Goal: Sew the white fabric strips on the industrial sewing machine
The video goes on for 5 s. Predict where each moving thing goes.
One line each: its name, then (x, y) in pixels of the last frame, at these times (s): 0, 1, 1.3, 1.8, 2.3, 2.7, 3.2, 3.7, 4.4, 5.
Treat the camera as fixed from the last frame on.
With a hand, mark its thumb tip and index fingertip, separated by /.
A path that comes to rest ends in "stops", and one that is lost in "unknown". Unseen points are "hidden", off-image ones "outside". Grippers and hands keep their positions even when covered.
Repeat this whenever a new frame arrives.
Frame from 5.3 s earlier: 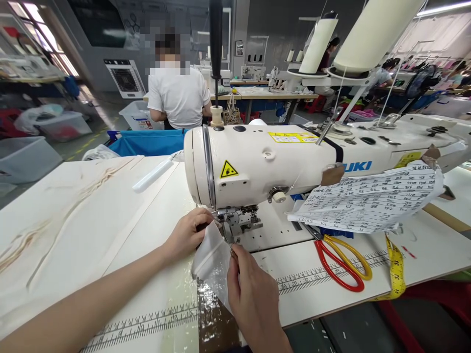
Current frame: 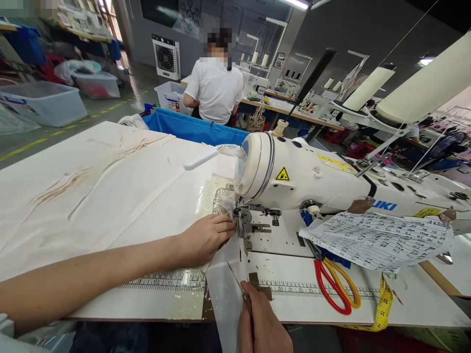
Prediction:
white fabric piece: (224, 279) (230, 278) (229, 271) (227, 256) (224, 257) (231, 253) (229, 230) (224, 210) (222, 199) (222, 198)
wooden-handled awl: hidden (242, 276) (239, 269) (237, 257) (240, 264) (262, 275) (267, 275) (268, 275) (251, 273) (233, 266)
left hand: (224, 240)/(238, 233) (229, 249)/(239, 232) (229, 252)/(240, 237) (228, 239)/(236, 226) (228, 234)/(233, 227) (231, 245)/(237, 231) (229, 250)/(237, 234) (231, 251)/(238, 235) (230, 238)/(233, 228) (228, 235)/(232, 229)

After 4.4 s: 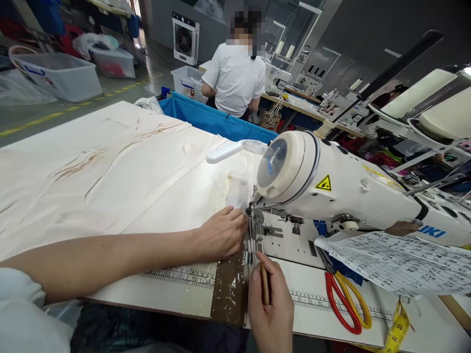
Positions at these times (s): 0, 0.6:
wooden-handled awl: (264, 278) (246, 268)
right hand: (257, 270)/(254, 254) (245, 254)/(240, 241)

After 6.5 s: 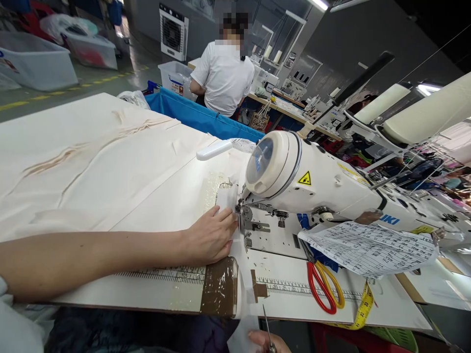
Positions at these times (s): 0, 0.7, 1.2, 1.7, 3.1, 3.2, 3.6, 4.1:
white fabric piece: (238, 257) (219, 256) (195, 247) (198, 233) (193, 242) stops
small dark thread snips: (306, 251) (306, 251) (306, 251) hidden (295, 234) (295, 233) (255, 234) (217, 189)
left hand: (233, 242)/(233, 230) (219, 215)/(220, 218) (213, 199)/(217, 204) (214, 196)/(211, 173) unknown

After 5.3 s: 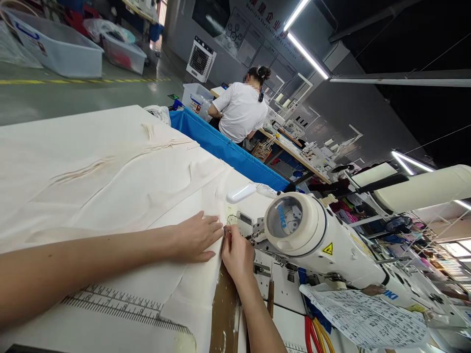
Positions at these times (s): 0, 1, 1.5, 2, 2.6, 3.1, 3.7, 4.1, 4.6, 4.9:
white fabric piece: (196, 282) hidden hidden (198, 285) (196, 287) (194, 290) (205, 281) (220, 287) (202, 259) (237, 233)
small dark thread snips: (227, 230) (224, 229) (224, 236) (227, 236) (225, 240) (227, 238) (283, 285) (301, 303) stops
right hand: (228, 234)/(224, 232) (227, 232)/(223, 230) (228, 243)/(223, 242) (233, 239)/(226, 235) (231, 246)/(225, 245) (234, 240)/(227, 237) (294, 303)/(287, 293) (246, 277)/(247, 251) (224, 260)/(224, 254) (221, 253)/(223, 252)

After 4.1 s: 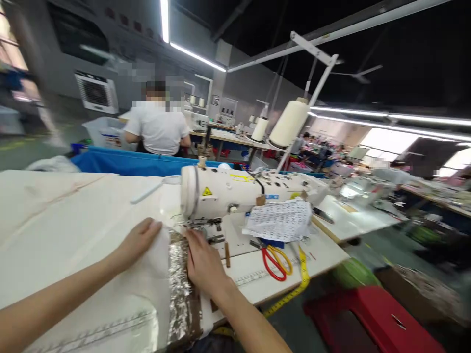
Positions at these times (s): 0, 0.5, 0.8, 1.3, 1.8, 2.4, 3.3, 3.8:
white fabric piece: (153, 270) (130, 262) (161, 225) (110, 287) (127, 286) (126, 289) stops
right hand: (192, 252)/(186, 233) (171, 253)/(171, 249) (169, 250)/(173, 249) (169, 245)/(167, 248) (174, 244)/(174, 246) (174, 244)/(176, 246) (174, 243)/(168, 240) (170, 241)/(169, 248)

